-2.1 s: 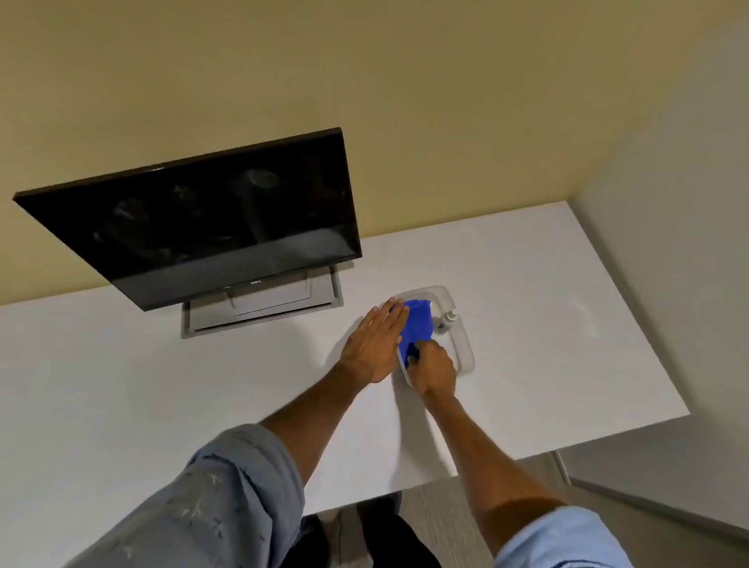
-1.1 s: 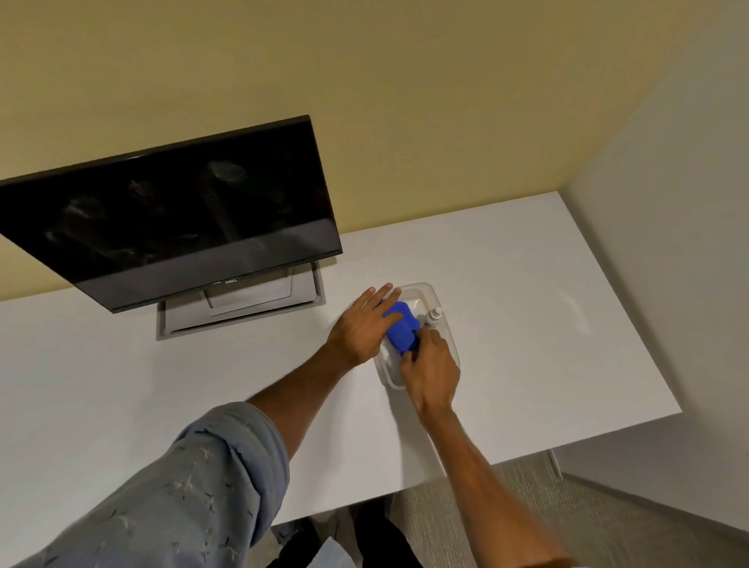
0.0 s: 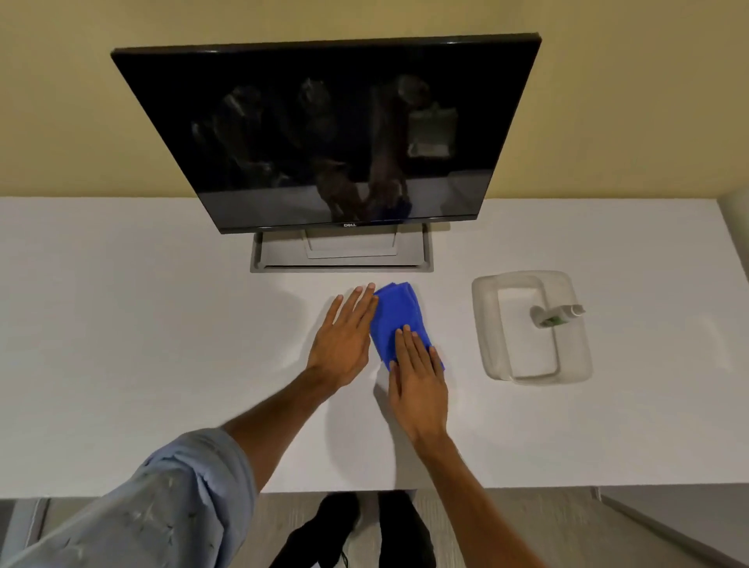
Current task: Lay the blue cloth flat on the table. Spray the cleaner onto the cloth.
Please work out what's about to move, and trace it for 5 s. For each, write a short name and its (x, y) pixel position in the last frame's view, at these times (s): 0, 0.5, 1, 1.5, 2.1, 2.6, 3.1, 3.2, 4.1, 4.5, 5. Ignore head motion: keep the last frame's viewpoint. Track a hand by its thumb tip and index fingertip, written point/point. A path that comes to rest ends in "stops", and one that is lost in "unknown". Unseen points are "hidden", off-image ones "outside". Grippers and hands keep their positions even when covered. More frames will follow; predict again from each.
blue cloth: (399, 322) (393, 324) (386, 337) (389, 343) stops
small white spray bottle: (558, 315) (558, 315) (558, 315) (558, 315) (562, 317) (462, 294) (423, 325) (423, 325) (400, 314) (408, 332) (418, 340)
left hand: (372, 326)/(374, 290) (386, 329)/(380, 292) (354, 329)/(340, 300) (352, 331)/(336, 301) stops
right hand: (395, 365)/(400, 335) (376, 356)/(394, 326) (386, 342)/(399, 311) (569, 324)/(611, 316) (549, 313)/(568, 314) (456, 301)/(478, 285) (431, 306)/(407, 313) (434, 294)/(408, 315) (385, 300)/(401, 330) (389, 320)/(410, 338) (398, 324)/(413, 353)

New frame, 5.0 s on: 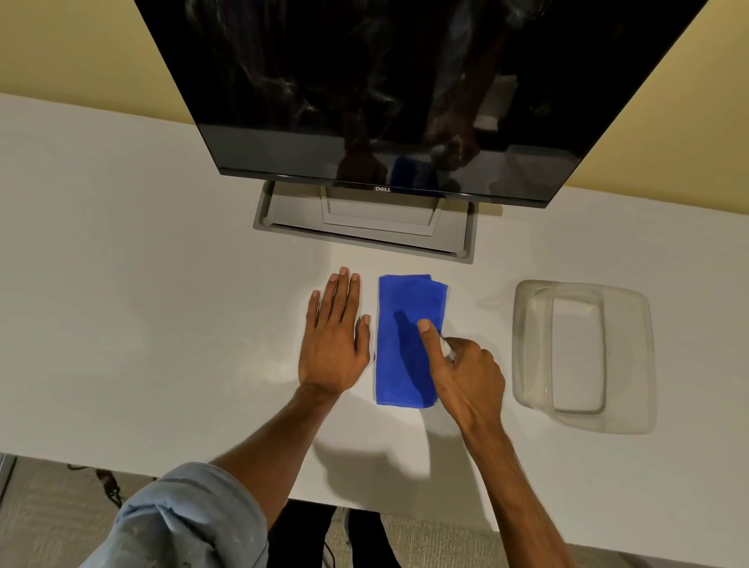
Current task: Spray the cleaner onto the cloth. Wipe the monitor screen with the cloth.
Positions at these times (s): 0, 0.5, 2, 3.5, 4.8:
blue cloth: (406, 341) (406, 341) (406, 341) outside (278, 107)
small white spray bottle: (447, 349) (451, 333) (504, 338) stops
left hand: (364, 316)/(350, 277) (364, 316)/(351, 278) (365, 319)/(351, 280) outside outside
right hand: (427, 327)/(437, 362) (430, 307)/(439, 339) (475, 372)/(503, 364) (284, 39)/outside (268, 142)/(185, 88)

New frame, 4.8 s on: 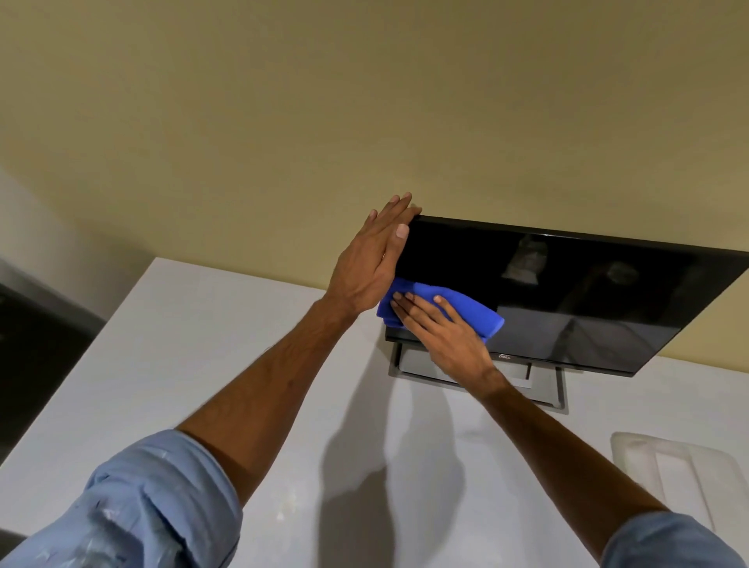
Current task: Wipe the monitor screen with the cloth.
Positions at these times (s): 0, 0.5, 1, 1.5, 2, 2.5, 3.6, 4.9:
blue cloth: (445, 307) (446, 326) (470, 270) (482, 267) (627, 275) (452, 290) (631, 283) (661, 314)
left hand: (401, 223)/(416, 206) (407, 232)/(417, 209) (431, 232)/(437, 207) stops
right hand: (438, 329)/(398, 300) (437, 343)/(400, 319) (447, 289)/(427, 247) (472, 286)/(455, 241) (603, 274)/(660, 259) (413, 310)/(395, 266) (606, 292)/(653, 275) (638, 321)/(684, 315)

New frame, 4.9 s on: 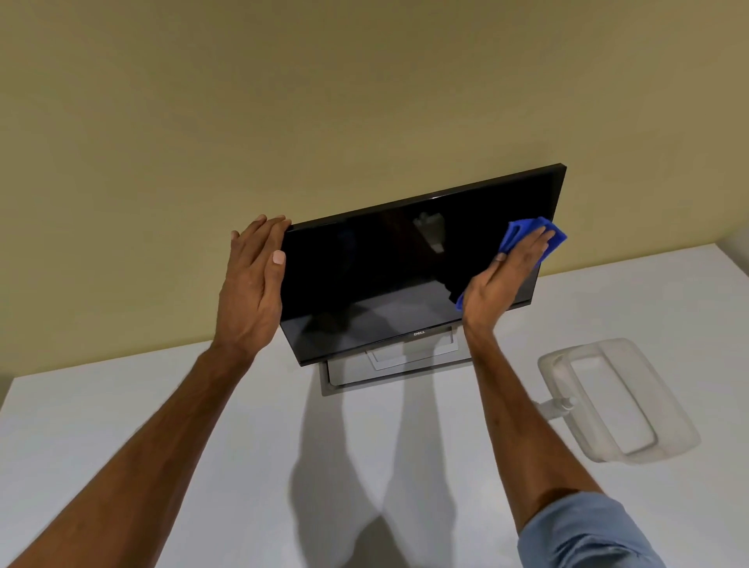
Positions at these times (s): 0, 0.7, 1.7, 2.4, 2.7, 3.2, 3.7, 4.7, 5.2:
blue cloth: (521, 242) (333, 323) (423, 287) (432, 301) (511, 293) (432, 321) (296, 363) (311, 260) (316, 270)
left hand: (271, 248)/(280, 220) (268, 248)/(275, 220) (270, 249)/(278, 220) (269, 251)/(280, 222) (269, 252)/(278, 222) (269, 252)/(282, 225) (268, 253)/(277, 220) (219, 235)/(255, 226) (221, 237)/(258, 228)
right hand: (506, 256)/(539, 237) (327, 352)/(289, 317) (402, 308)/(433, 276) (430, 340)/(438, 292) (511, 280)/(523, 279) (423, 326)/(455, 313) (300, 390)/(306, 351) (310, 283)/(256, 270) (316, 294)/(263, 283)

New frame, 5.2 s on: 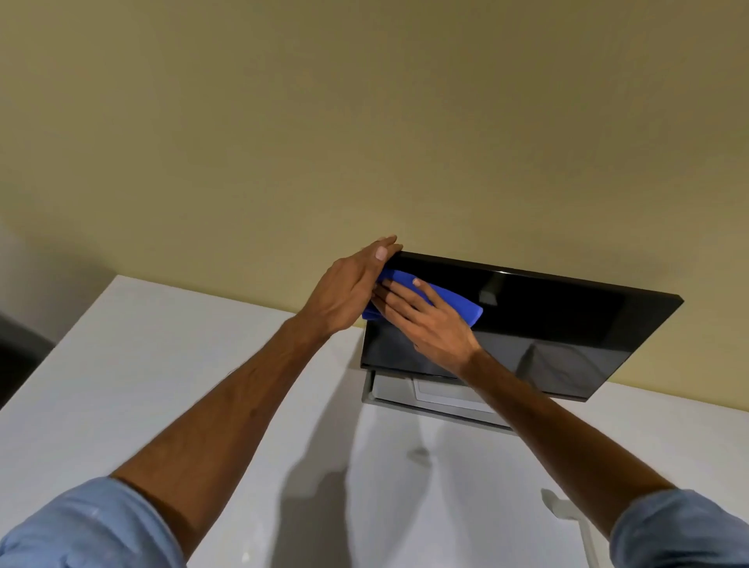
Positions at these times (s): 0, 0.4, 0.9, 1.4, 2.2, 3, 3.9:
blue cloth: (426, 296) (411, 364) (444, 274) (449, 346) (482, 282) (487, 342) (499, 381)
left hand: (383, 245)/(401, 245) (381, 252)/(399, 247) (387, 255)/(396, 242) (429, 265)/(435, 246) (424, 262)/(432, 248) stops
right hand: (416, 315)/(380, 289) (412, 378)/(367, 365) (459, 295)/(419, 262) (449, 366)/(411, 341) (496, 303)/(466, 269) (489, 356)/(456, 335) (498, 394)/(464, 382)

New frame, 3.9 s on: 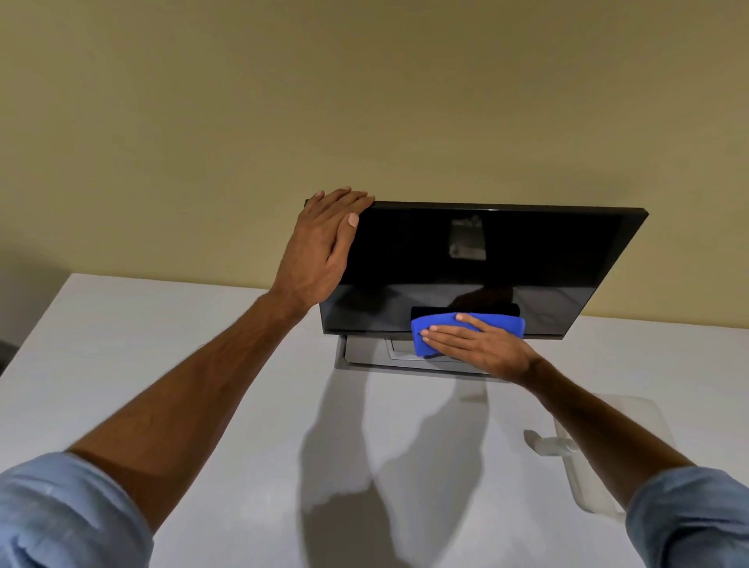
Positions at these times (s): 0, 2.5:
blue cloth: (466, 330) (508, 229)
left hand: (346, 212)/(365, 196) (386, 210)/(397, 191)
right hand: (468, 344)/(429, 336) (471, 261)/(533, 220)

